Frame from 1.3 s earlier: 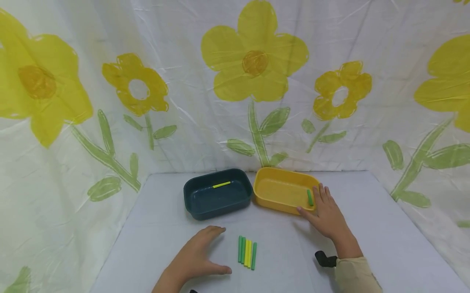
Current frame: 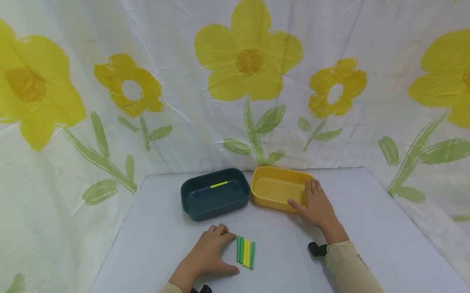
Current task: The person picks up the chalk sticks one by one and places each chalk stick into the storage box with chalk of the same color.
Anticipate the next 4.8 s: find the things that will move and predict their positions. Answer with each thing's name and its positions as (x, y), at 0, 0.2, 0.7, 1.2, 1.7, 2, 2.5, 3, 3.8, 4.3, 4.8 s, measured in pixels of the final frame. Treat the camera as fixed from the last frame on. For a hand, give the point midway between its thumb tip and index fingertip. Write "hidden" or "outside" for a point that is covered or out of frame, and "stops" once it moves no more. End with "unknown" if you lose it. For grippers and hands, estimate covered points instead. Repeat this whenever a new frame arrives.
green chalk stick: (238, 249) (238, 249) (238, 249) (239, 249) (239, 249) (238, 248) (245, 241) (249, 237) (253, 231) (255, 228) (256, 225)
left hand: (236, 254) (237, 254) (238, 251) (239, 250) (239, 251) (238, 249) (244, 242) (249, 238) (252, 231) (254, 228) (255, 227)

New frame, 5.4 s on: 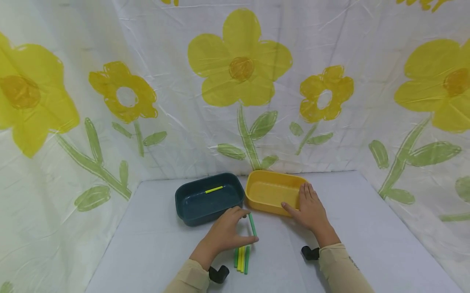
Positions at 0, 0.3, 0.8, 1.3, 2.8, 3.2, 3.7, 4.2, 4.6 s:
green chalk stick: (253, 225) (254, 222) (257, 219) (258, 217) (258, 199) (259, 195) (259, 192) (260, 193) (266, 200)
left hand: (252, 226) (254, 223) (257, 220) (258, 217) (257, 199) (258, 196) stops

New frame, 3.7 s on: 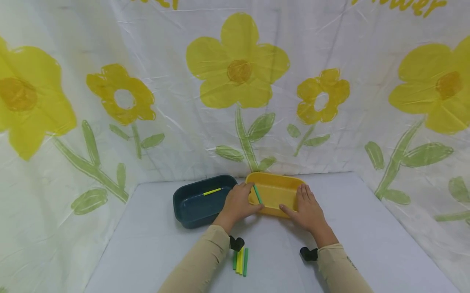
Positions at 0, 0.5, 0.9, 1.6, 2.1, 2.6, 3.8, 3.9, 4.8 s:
green chalk stick: (258, 194) (258, 194) (264, 201) (279, 192) stops
left hand: (256, 195) (256, 194) (256, 194) (256, 197) (255, 205) (249, 214) (239, 243) (238, 245) (237, 257)

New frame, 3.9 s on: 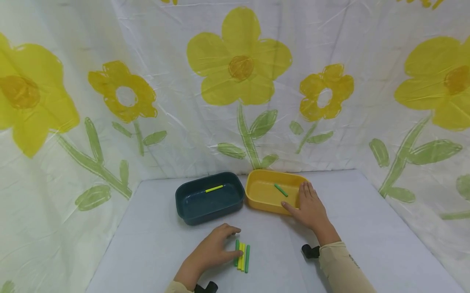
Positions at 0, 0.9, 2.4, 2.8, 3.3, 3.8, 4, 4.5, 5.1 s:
left hand: (240, 242) (238, 254) (238, 255) (238, 255) (238, 256) (238, 255) (238, 254) (239, 252) (243, 247)

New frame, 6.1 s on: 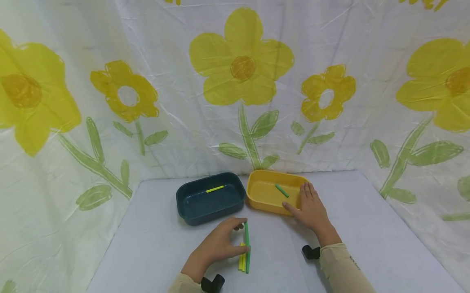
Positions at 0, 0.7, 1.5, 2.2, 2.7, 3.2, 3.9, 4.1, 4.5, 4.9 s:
green chalk stick: (247, 234) (249, 229) (253, 222) (255, 217) (256, 213) (256, 210) (257, 207) (256, 205) (256, 202) (257, 199)
left hand: (246, 234) (249, 229) (252, 221) (254, 216) (255, 213) (255, 209) (256, 207) (256, 207) (255, 203) (255, 199)

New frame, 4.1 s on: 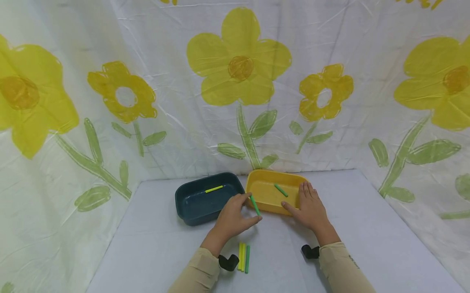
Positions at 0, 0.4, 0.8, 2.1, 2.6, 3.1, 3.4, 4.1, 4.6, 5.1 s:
green chalk stick: (255, 205) (255, 202) (256, 199) (259, 194) (259, 200) (272, 197) stops
left hand: (255, 206) (253, 203) (254, 199) (258, 195) (257, 195) (258, 199) (257, 203) (257, 224) (253, 237) (251, 248)

